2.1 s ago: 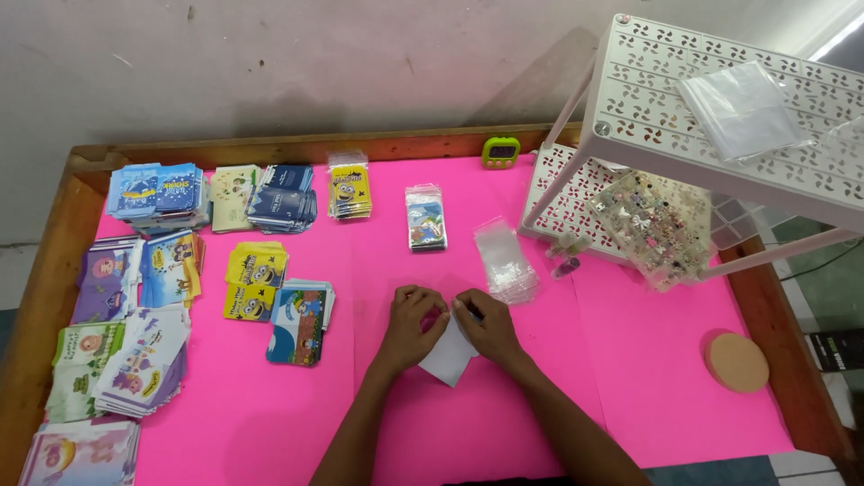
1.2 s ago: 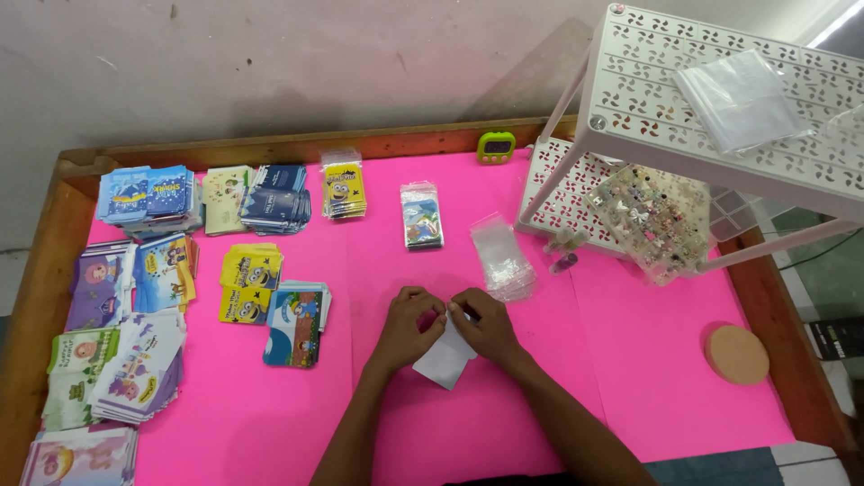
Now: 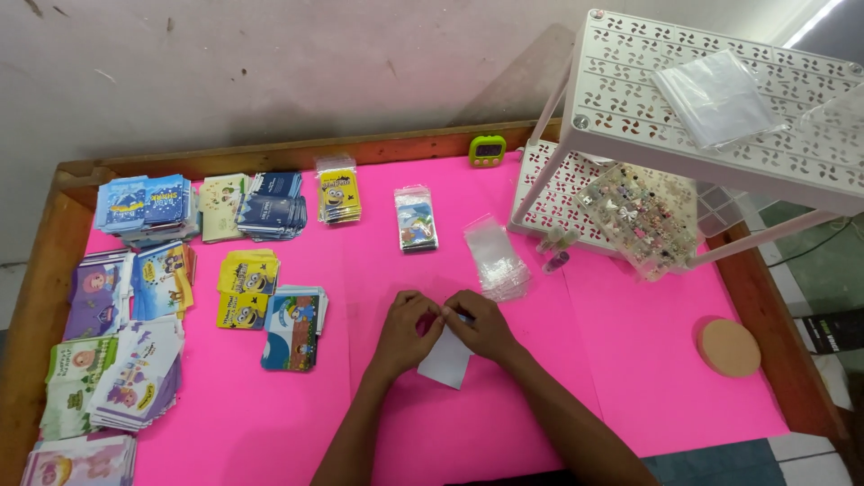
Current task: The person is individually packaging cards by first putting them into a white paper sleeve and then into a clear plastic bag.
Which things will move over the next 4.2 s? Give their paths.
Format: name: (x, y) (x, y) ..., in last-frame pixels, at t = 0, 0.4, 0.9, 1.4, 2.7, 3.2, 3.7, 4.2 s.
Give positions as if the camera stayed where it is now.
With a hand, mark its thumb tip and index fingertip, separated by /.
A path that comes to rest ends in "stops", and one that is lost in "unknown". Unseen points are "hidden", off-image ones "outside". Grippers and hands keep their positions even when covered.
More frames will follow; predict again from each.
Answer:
blue cartoon paper sleeve: (447, 355) (452, 345) (428, 294) (434, 281) (452, 290) (453, 288) (438, 281) (447, 286)
left hand: (441, 318)/(439, 320) (441, 324)/(439, 326) (408, 287)/(408, 286) (417, 293)/(415, 287) (433, 301)/(433, 297) (435, 304)/(430, 284) (421, 300)/(414, 280) (452, 312)/(443, 303)
right hand: (446, 305)/(447, 314) (454, 296)/(453, 305) (467, 287)/(465, 266) (444, 305)/(442, 297) (443, 313)/(472, 271) (449, 309)/(479, 268) (459, 296)/(472, 271) (458, 289)/(454, 296)

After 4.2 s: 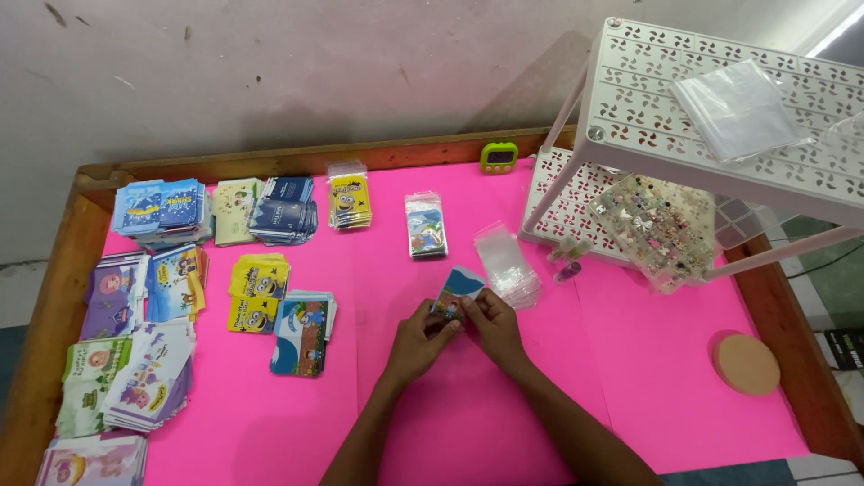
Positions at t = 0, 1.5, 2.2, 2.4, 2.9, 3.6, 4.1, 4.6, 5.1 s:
blue cartoon paper sleeve: (455, 297) (446, 317) (447, 344) (449, 349) (415, 321) (448, 344) (456, 342) (451, 333) (447, 343)
left hand: (459, 324)/(450, 314) (465, 338)/(456, 318) (446, 315)/(446, 316) (443, 314)/(444, 317) (395, 296)/(397, 296) (439, 319)/(440, 319) (429, 330)/(424, 333) (440, 316)/(439, 314) (443, 314)/(442, 316)
right hand: (466, 301)/(462, 307) (457, 308)/(451, 316) (453, 322)/(449, 324) (452, 323)/(453, 333) (458, 311)/(454, 316) (444, 320)/(445, 316) (453, 315)/(452, 317) (453, 309)/(449, 310) (449, 321)/(446, 324)

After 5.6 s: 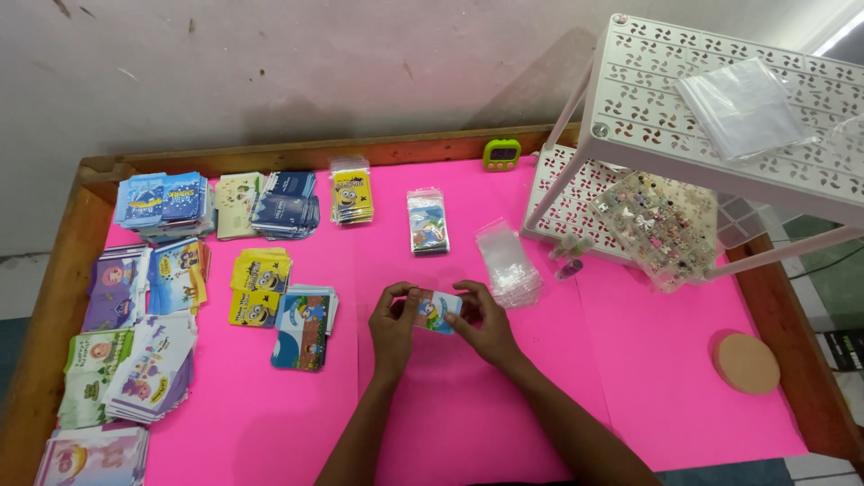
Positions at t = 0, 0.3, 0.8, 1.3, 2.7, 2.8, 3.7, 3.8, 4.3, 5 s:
blue cartoon paper sleeve: (436, 312) (452, 299) (459, 300) (428, 287) (452, 320) (452, 320) (457, 313) (456, 313) (463, 306) (451, 309)
small clear plastic bag: hidden hidden hidden (506, 258) (412, 281) (405, 281) (414, 286) (413, 286) (415, 287) (426, 289)
left hand: (418, 290)/(419, 290) (437, 304)/(433, 297) (447, 308)/(444, 306) (418, 298)/(415, 299) (413, 292)/(425, 289) (403, 290)/(414, 282) (413, 290)/(395, 275) (413, 289)/(394, 276) (402, 288)/(390, 282) (428, 297)/(416, 288)
right hand: (446, 316)/(455, 290) (457, 309)/(464, 282) (453, 318)/(470, 276) (502, 291)/(502, 274) (462, 299)/(462, 287) (455, 305)/(458, 289) (450, 315)/(455, 289) (456, 312)/(457, 288) (474, 302)/(480, 278) (465, 308)/(474, 280)

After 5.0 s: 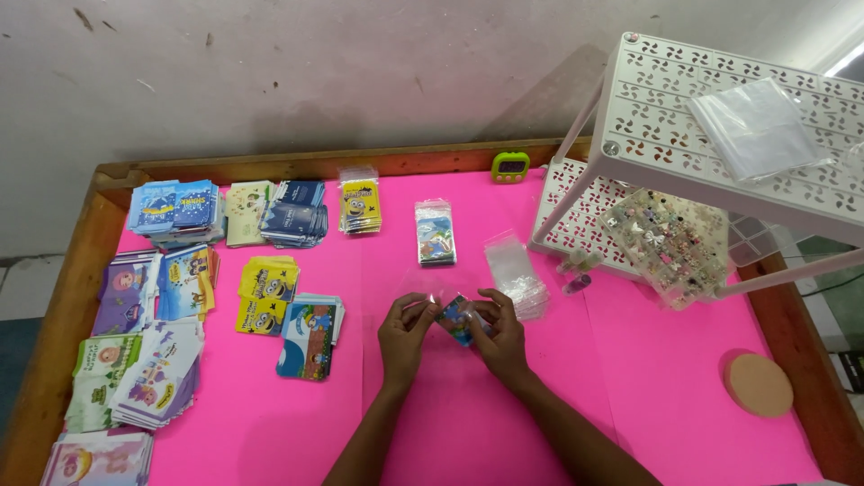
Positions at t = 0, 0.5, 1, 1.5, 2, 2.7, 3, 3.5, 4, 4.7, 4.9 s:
blue cartoon paper sleeve: (458, 319) (448, 316) (442, 309) stops
small clear plastic bag: (433, 298) (441, 313) (442, 309) (447, 307) stops

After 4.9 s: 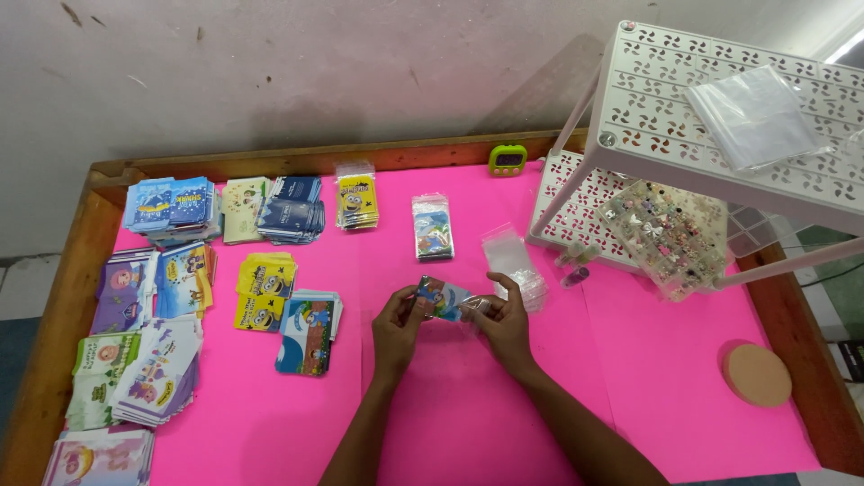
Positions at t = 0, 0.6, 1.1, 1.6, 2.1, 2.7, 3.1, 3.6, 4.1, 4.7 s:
blue cartoon paper sleeve: (441, 300) (439, 306) (424, 293) (450, 301) (451, 299) (455, 312) (451, 323) (451, 320) (451, 320) (452, 292)
small clear plastic bag: (448, 302) (448, 306) (429, 291) (452, 295) (450, 290) (456, 306) (453, 318) (454, 317) (454, 316) (452, 286)
left hand: (424, 300)/(423, 288) (434, 310)/(433, 299) (423, 301)/(419, 296) (449, 306)/(444, 301) (441, 306)/(437, 302) (442, 311)/(443, 307) (438, 315)/(441, 313) (436, 310)/(438, 307) (438, 310)/(440, 308) (445, 310)/(437, 299)
right hand: (463, 312)/(491, 275) (464, 312)/(481, 279) (480, 294)/(472, 290) (466, 304)/(463, 306) (467, 299)/(462, 298) (471, 299)/(475, 277) (465, 306)/(463, 296) (463, 306)/(465, 299) stops

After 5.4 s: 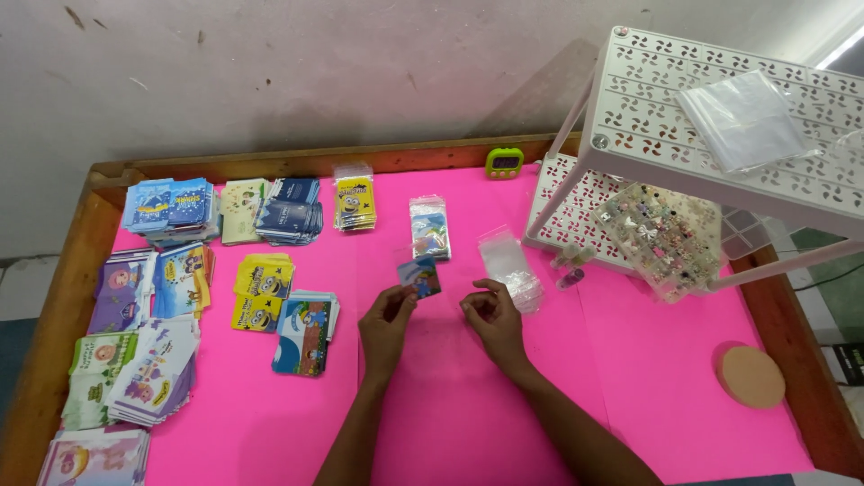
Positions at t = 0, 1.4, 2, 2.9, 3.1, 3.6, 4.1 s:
blue cartoon paper sleeve: (420, 279) (431, 235) stops
small clear plastic bag: (417, 274) (430, 230) stops
blue cartoon paper sleeve: (301, 336) (301, 336) (301, 336) (296, 337) (299, 339) (452, 357) (447, 323)
left hand: (414, 298)/(410, 289) (417, 252)/(412, 246) (422, 270)/(418, 274) (325, 323)/(323, 329) (335, 325)/(329, 333) (452, 324)/(451, 324) (441, 319)/(425, 284)
right hand: (464, 308)/(474, 286) (462, 311)/(467, 290) (462, 309)/(466, 292) (460, 311)/(461, 299) (461, 309)/(462, 298) (490, 290)/(471, 289) (471, 297)/(476, 287)

